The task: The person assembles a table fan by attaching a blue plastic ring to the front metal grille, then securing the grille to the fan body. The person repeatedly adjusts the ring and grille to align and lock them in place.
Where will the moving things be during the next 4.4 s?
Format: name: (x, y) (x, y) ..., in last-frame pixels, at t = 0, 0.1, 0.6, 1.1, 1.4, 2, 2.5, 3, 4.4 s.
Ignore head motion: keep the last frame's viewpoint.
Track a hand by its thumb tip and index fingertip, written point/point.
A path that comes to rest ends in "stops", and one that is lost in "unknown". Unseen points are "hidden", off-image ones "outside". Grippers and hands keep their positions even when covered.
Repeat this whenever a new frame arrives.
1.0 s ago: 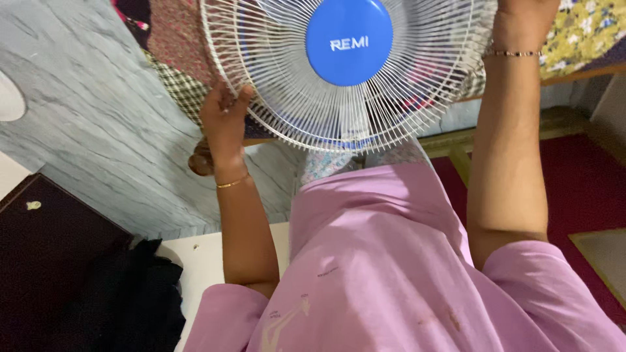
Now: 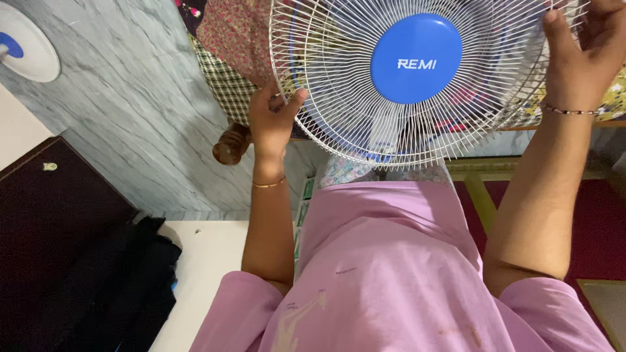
white wire front grille with blue REMI cap: (417, 59) (416, 57) (418, 60) (415, 62) (422, 60) (424, 61) (425, 57) (424, 60) (400, 66)
blue plastic ring: (411, 54) (411, 54) (411, 54) hidden hidden hidden hidden hidden (420, 62)
left hand: (305, 89)/(295, 76) (305, 90)/(295, 78) (306, 90)/(262, 68) (329, 81)/(337, 38) (369, 93)/(320, 35) (369, 63)/(288, 21) (363, 63)/(284, 24) (365, 64)/(286, 24) (297, 112)/(301, 103)
right hand: (549, 34)/(581, 14) (547, 38)/(581, 14) (546, 34)/outside (541, 26)/outside (503, 53)/outside (528, 34)/outside (526, 28)/outside (521, 33)/outside (547, 42)/(546, 33)

